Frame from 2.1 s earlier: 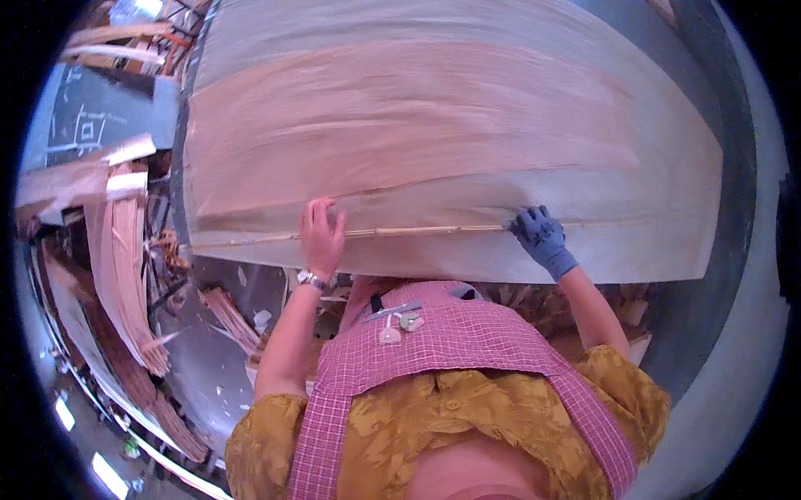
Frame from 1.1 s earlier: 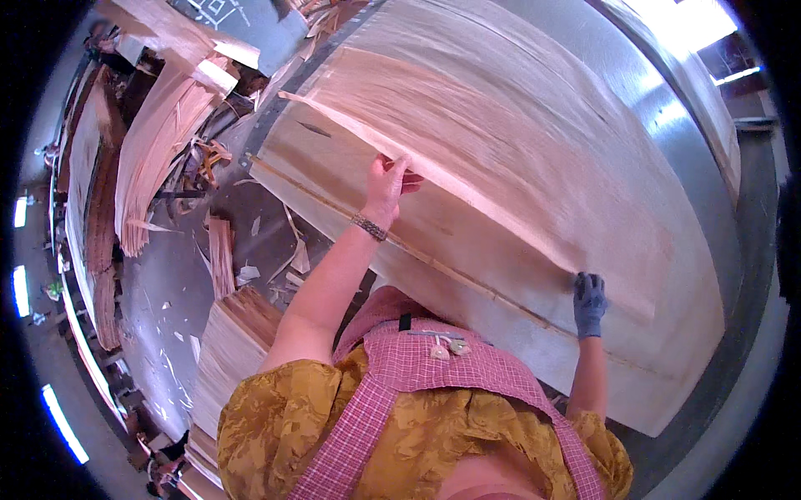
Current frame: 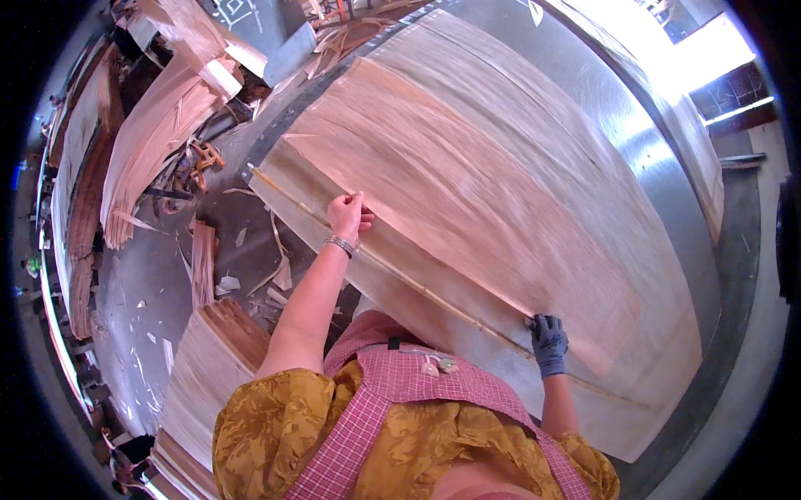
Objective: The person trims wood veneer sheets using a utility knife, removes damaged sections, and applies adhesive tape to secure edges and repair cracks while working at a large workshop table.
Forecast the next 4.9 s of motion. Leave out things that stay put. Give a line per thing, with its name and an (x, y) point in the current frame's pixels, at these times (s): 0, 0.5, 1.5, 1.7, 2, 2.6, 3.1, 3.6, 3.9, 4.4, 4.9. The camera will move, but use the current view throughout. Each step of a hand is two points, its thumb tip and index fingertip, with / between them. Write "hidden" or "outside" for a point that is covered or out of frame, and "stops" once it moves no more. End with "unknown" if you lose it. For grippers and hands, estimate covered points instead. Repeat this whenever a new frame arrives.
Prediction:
pinkish wood veneer sheet: (463, 203) (462, 202) (427, 227) stops
utility knife: (532, 324) (530, 327) (511, 289) (429, 225) (319, 135) (323, 152) (426, 237) (533, 308) (585, 335) (580, 285) (504, 198)
left hand: (361, 191)/(361, 200) (359, 190)/(360, 200) (359, 170)/(339, 137) (319, 152)/(302, 130) (313, 149)/(296, 133) (305, 151)/(293, 138) (377, 190)/(371, 163) (473, 264)/(485, 229) (459, 258)/(477, 227) (481, 269)/(486, 239) (370, 94)/(361, 76)
right hand: (535, 326)/(538, 319) (533, 330)/(536, 320) (509, 300)/(511, 283) (430, 232)/(428, 218) (324, 147)/(329, 139) (333, 164)/(335, 154) (433, 248)/(437, 243) (536, 317)/(532, 310) (588, 340)/(588, 337) (583, 292)/(586, 285) (505, 199)/(510, 199)

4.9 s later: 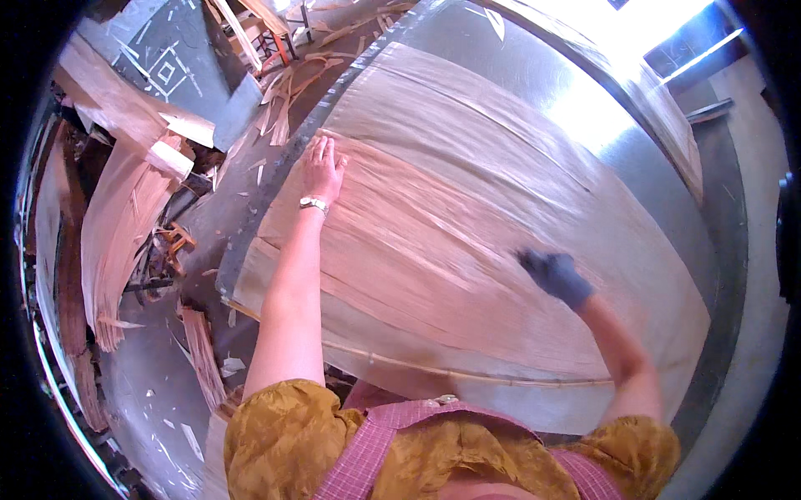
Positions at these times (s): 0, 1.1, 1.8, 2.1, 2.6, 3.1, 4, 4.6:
utility knife: (522, 257) (425, 178) (599, 300) (616, 335) (633, 335) (652, 337) (611, 367) (642, 407)
long narrow veneer strip: hidden hidden hidden hidden hidden (633, 256) (614, 254) (670, 433)
long tapered veneer strip: hidden hidden hidden (566, 349) (566, 349) (566, 349) (554, 344) (563, 378)
left hand: (349, 159)/(333, 138) (405, 191)/(397, 162) (526, 295)/(540, 257) (522, 291)/(537, 254) (524, 294)/(537, 255) (521, 290)/(535, 244) (527, 288)/(546, 243) (537, 294)/(552, 247)
right hand: (524, 260)/(528, 256) (442, 194)/(443, 189) (602, 309)/(600, 304) (618, 342)/(618, 336) (629, 344)/(635, 336) (651, 333)/(646, 327) (614, 371)/(617, 366) (651, 397)/(651, 395)

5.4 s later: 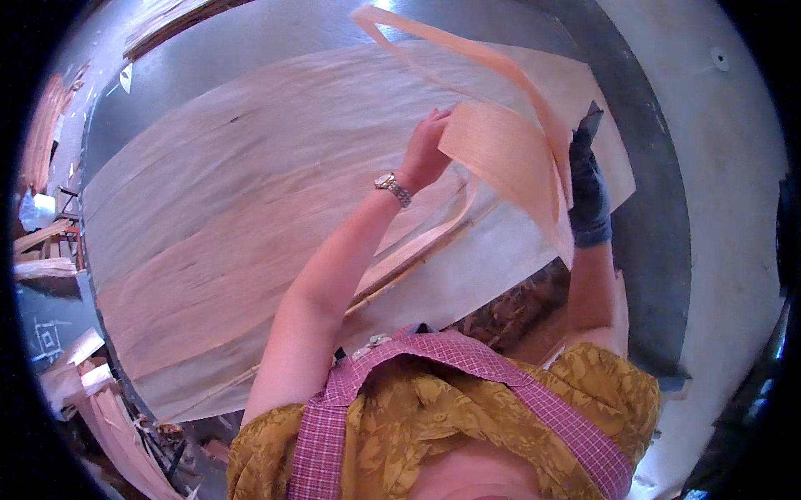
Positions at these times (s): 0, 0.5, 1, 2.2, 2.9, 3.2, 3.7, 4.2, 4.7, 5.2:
utility knife: (587, 129) (507, 128) (288, 102) (231, 130) (244, 103) (245, 116) (288, 85) (264, 116) (258, 100) (245, 106)
long narrow veneer strip: (482, 52) (451, 116) (371, 61) stops
long tapered veneer strip: (473, 187) (305, 234) (261, 254) (248, 210) (248, 205) (248, 205) (248, 205) (248, 205) (220, 222) (254, 233)
short thin veneer sliver: hidden hidden hidden hidden hidden hidden hidden hidden (179, 149) (262, 104)
left hand: (467, 148)/(456, 103) (317, 154)/(324, 166) (226, 165)/(227, 176) (218, 136)/(213, 128) (234, 126)/(200, 121) (237, 129)/(200, 121) (239, 128)/(205, 118) (232, 134)/(214, 122) (181, 191)/(182, 198) (237, 144)/(236, 127)
right hand: (574, 143)/(564, 126) (500, 124)/(509, 98) (296, 117)/(299, 108) (241, 133)/(244, 126) (253, 100)/(250, 98) (257, 108)/(251, 107) (293, 95)/(293, 88) (271, 120)/(266, 117) (258, 109)/(256, 102) (254, 112)/(256, 107)

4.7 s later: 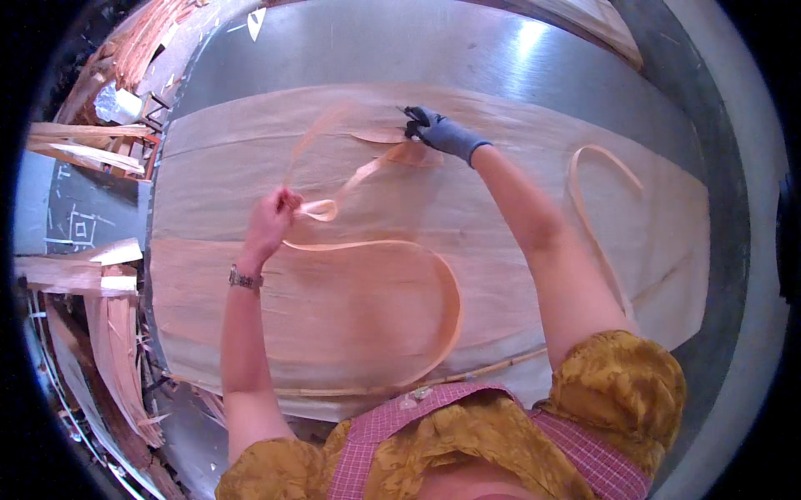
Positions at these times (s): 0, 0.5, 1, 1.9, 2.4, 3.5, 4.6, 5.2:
utility knife: (412, 117) (395, 117) (439, 172) (536, 214) (559, 264) (443, 415) hidden hidden
long narrow veneer strip: (578, 206) (578, 206) (578, 206) (578, 206) (603, 296) (423, 398) hidden hidden
long tapered veneer strip: (332, 245) (361, 261) (375, 255) (407, 254) (430, 268) (452, 389) hidden hidden
short thin veneer sliver: (307, 140) (416, 125) (418, 132) (434, 116) (488, 179) hidden hidden hidden
white adhesive tape strip: hidden hidden hidden hidden hidden hidden (33, 248) (81, 299)
left hand: (296, 190)/(293, 195) (374, 158)/(378, 136) (376, 150)/(378, 143) (407, 158)/(400, 154) (533, 246)/(533, 236) (250, 357)/(245, 343) (36, 270)/(36, 238) (92, 317)/(86, 292)
right hand: (410, 128)/(408, 118) (404, 130)/(406, 123) (448, 177)/(449, 165) (530, 219)/(532, 214) (551, 274)/(547, 271) (437, 407)/(440, 404) unknown

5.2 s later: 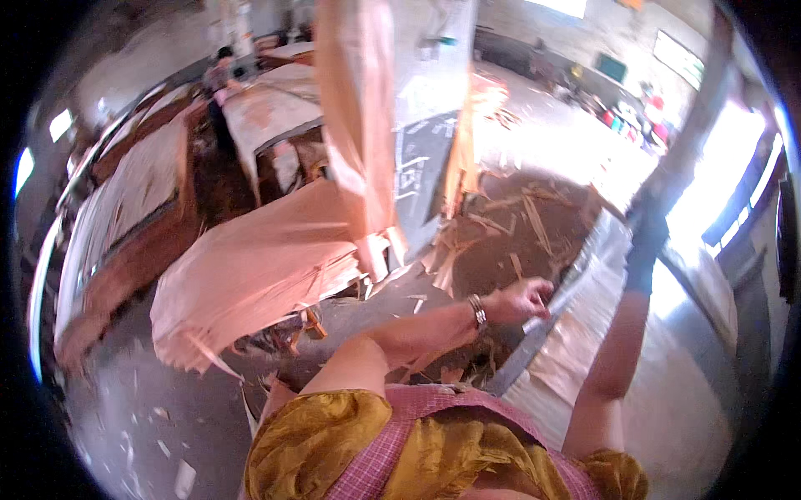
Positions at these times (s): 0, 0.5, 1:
white adhesive tape strip: (569, 290) (557, 281) (571, 248)
left hand: (552, 312)/(560, 288) (500, 290)/(502, 297) (571, 218)/(577, 230)
right hand: (657, 208)/(651, 203) (659, 202)/(655, 194) (618, 219)/(614, 216)

